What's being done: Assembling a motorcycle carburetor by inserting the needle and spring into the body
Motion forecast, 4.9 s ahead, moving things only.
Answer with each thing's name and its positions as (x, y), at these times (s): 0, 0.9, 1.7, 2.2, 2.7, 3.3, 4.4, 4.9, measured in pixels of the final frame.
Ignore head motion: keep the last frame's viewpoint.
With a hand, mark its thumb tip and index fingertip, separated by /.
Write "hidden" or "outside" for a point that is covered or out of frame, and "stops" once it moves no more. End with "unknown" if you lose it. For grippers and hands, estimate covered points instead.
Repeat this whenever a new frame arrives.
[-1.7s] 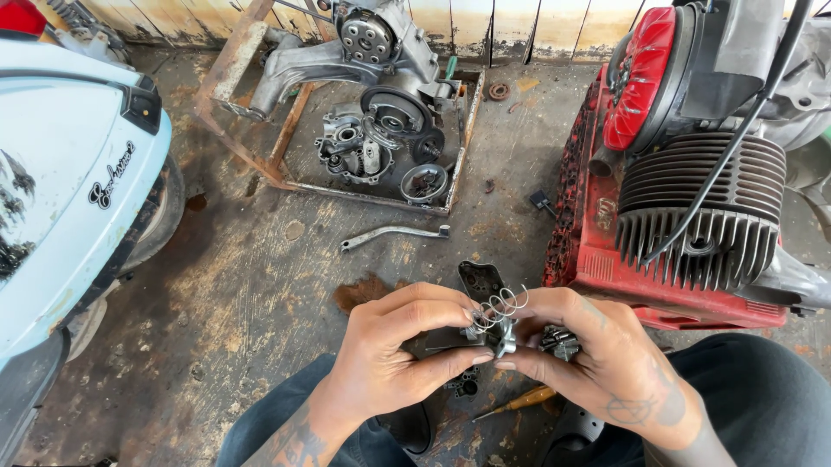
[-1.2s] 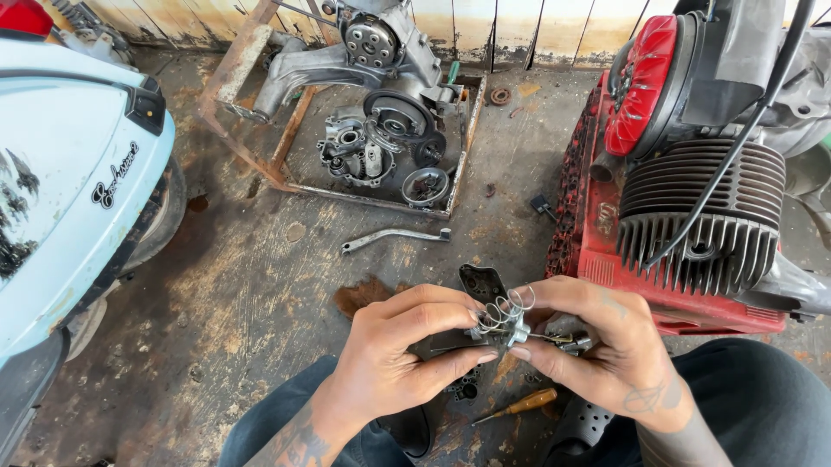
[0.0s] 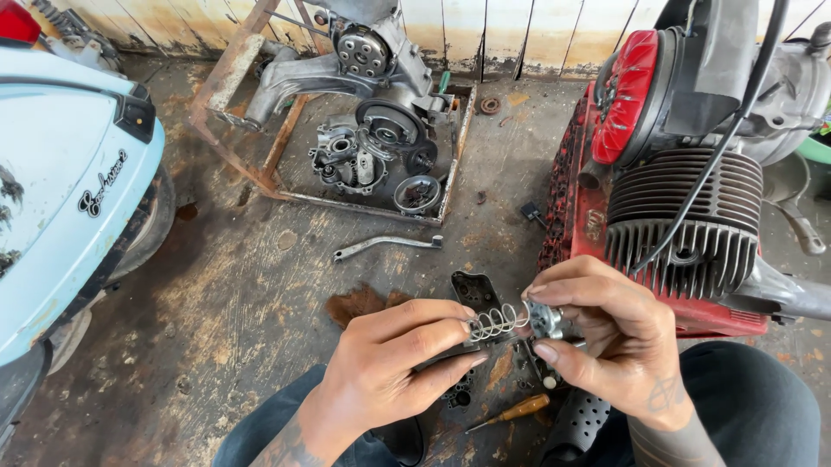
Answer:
throttle slide with needle, spring and metal cap: (506, 323) (511, 340) (519, 335) (519, 340) (499, 323) (503, 308) (533, 337) (546, 341)
left hand: (473, 354)/(467, 335) (474, 380)/(453, 369) (468, 352)/(466, 347) (469, 366)/(466, 368) (456, 367)/(448, 362) (455, 342)/(459, 331) (482, 361)/(485, 353) (498, 360)/(505, 350)
right hand: (541, 352)/(537, 300) (540, 356)/(526, 321) (535, 360)/(537, 313) (538, 360)/(537, 320) (520, 346)/(528, 306) (522, 333)/(536, 296) (545, 367)/(569, 326) (558, 374)/(582, 326)

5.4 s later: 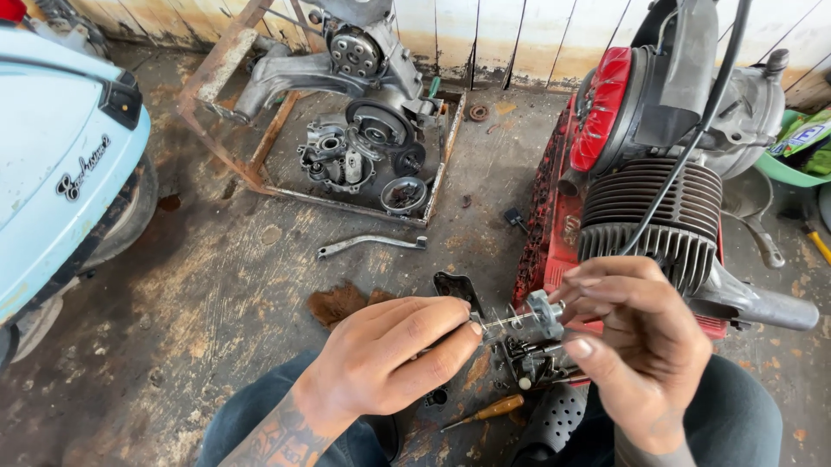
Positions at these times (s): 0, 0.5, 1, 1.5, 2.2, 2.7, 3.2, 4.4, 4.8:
throttle slide with needle, spring and metal cap: (517, 319) (517, 317) (520, 324) (511, 325) (530, 326) (528, 328) (530, 324) (535, 287) (549, 281)
left hand: (470, 338)/(471, 333) (468, 338)/(470, 332) (470, 339)/(470, 340) (468, 341)/(465, 341) (486, 338)/(486, 346) (488, 346)/(477, 351) (491, 332)/(483, 335) (494, 311)/(502, 307) (414, 299)/(403, 235)
right hand: (569, 338)/(591, 291) (551, 350)/(555, 294) (539, 364)/(554, 313) (524, 364)/(540, 314) (492, 366)/(488, 316) (497, 368)/(492, 321) (498, 355)/(495, 317) (513, 324)/(530, 297) (546, 301)/(534, 280)

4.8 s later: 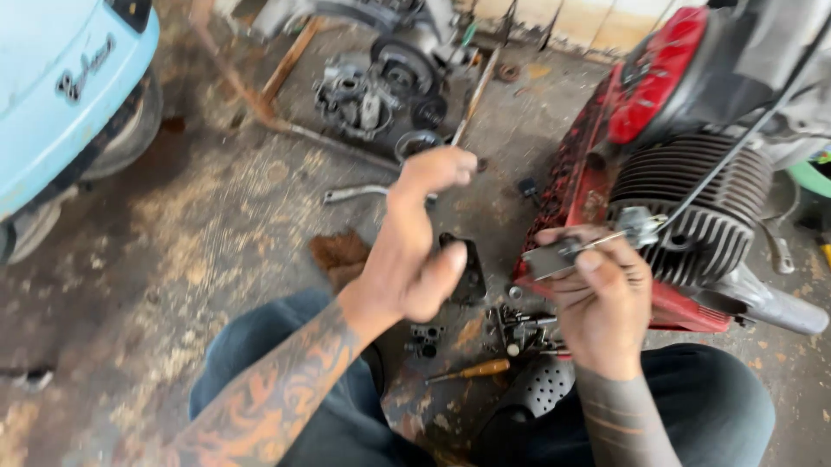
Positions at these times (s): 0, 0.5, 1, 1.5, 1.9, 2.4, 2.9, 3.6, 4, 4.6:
throttle slide with needle, spring and metal cap: (595, 244) (602, 267) (635, 263) (634, 250) (662, 243) (701, 247) (814, 272) (785, 231) (740, 217) (719, 223)
gray metal carburetor body: (423, 341) (423, 341) (423, 341) (435, 316) (510, 224) (675, 198) hidden (559, 108) (599, 97) (673, 157)
left hand: (459, 244)/(453, 170) (437, 272)/(429, 270) (418, 343)/(420, 302) (437, 342)/(419, 315) (493, 257)/(469, 189) (479, 248)/(494, 133) (577, 338)/(617, 152) (475, 90)/(522, 55) (446, 90)/(489, 94) (466, 144)/(512, 147)
right hand: (587, 264)/(578, 240) (596, 283)/(599, 269) (628, 279)/(635, 265) (625, 265)/(633, 249) (650, 261)/(660, 243) (693, 267)/(702, 257) (774, 296)/(816, 278) (758, 253)/(762, 225) (716, 232)/(731, 208) (675, 247)/(662, 207)

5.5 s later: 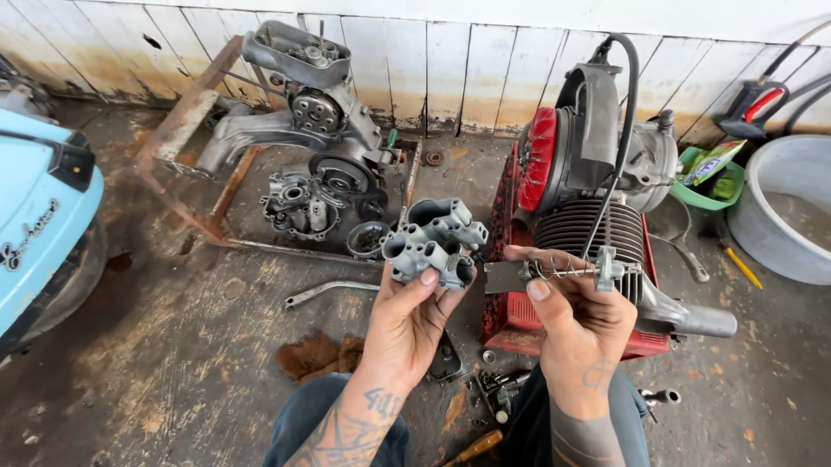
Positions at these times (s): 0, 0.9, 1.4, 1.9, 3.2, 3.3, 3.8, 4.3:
throttle slide with needle, spring and metal cap: (556, 272) (544, 279) (530, 277) (518, 280) (507, 284) (507, 281) (494, 313) (489, 328)
left hand: (429, 277)/(422, 238) (431, 277)/(425, 256) (434, 279)/(421, 249) (435, 284)/(419, 246) (436, 284)/(431, 260) (441, 288)/(428, 263) (449, 303)/(433, 261) (449, 306)/(436, 257)
right hand: (534, 295)/(534, 288) (513, 294)/(521, 264) (500, 294)/(506, 262) (483, 293)/(493, 258) (478, 298)/(480, 273) (477, 294)/(480, 273) (458, 317)/(472, 290) (455, 329)/(475, 296)

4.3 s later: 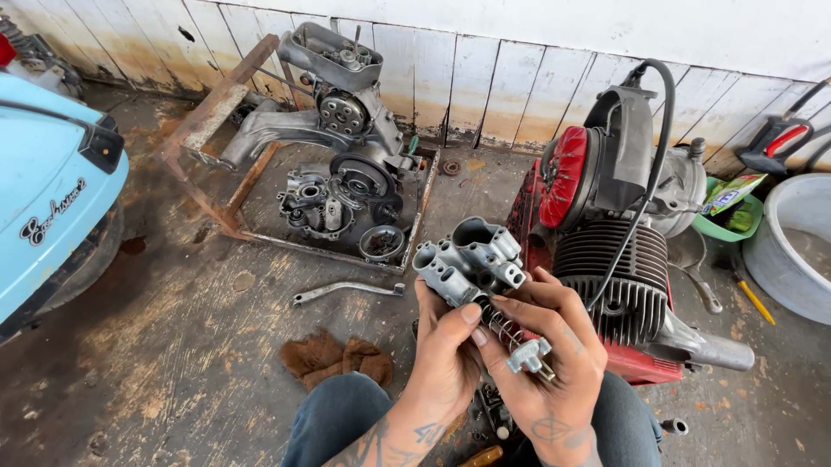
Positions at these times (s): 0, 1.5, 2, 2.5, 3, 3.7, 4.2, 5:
throttle slide with needle, spring and metal cap: (510, 337) (516, 327) (506, 318) (500, 313) (496, 303) (476, 289) (475, 300) (460, 363)
gray metal carburetor body: (469, 263) (462, 263) (470, 262) (470, 261) (467, 260) (462, 251) (463, 257) (458, 329)
left hand: (469, 313)/(457, 264) (471, 307)/(441, 251) (474, 316)/(445, 255) (464, 311)/(444, 258) (474, 318)/(439, 259) (466, 302)/(441, 250) (460, 298)/(451, 262) (443, 347)/(457, 332)
right hand: (475, 336)/(498, 305) (506, 354)/(528, 318) (496, 346)/(514, 311) (482, 345)/(505, 308) (478, 334)/(497, 299) (465, 313)/(473, 289) (468, 331)/(472, 286) (457, 394)/(458, 345)

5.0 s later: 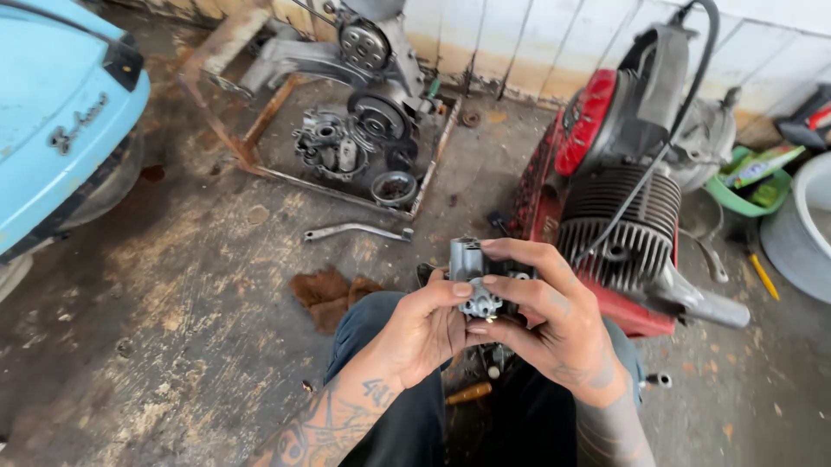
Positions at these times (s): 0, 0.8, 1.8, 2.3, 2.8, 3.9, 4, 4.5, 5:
throttle slide with needle, spring and metal cap: (483, 304) (547, 357) (510, 372) (519, 381) (513, 383) (505, 381) (505, 380) (507, 376) (499, 383)
gray metal carburetor body: (483, 272) (528, 358) (515, 357) (528, 370) (518, 374) (513, 370) stops
left hand: (465, 289)/(480, 277) (500, 341)/(548, 424) (495, 398)/(504, 310) (509, 392)/(513, 347) (506, 405)/(499, 343) (487, 395)/(490, 354) (486, 394)/(490, 354) (490, 390)/(496, 356) (493, 398)/(505, 356)
right hand: (475, 333)/(484, 285) (541, 384)/(554, 354) (502, 395)/(516, 362) (509, 406)/(528, 373) (507, 410)/(521, 377) (494, 400)/(507, 377) (492, 398)/(503, 375) (490, 392)/(507, 371) (503, 403)/(529, 353)

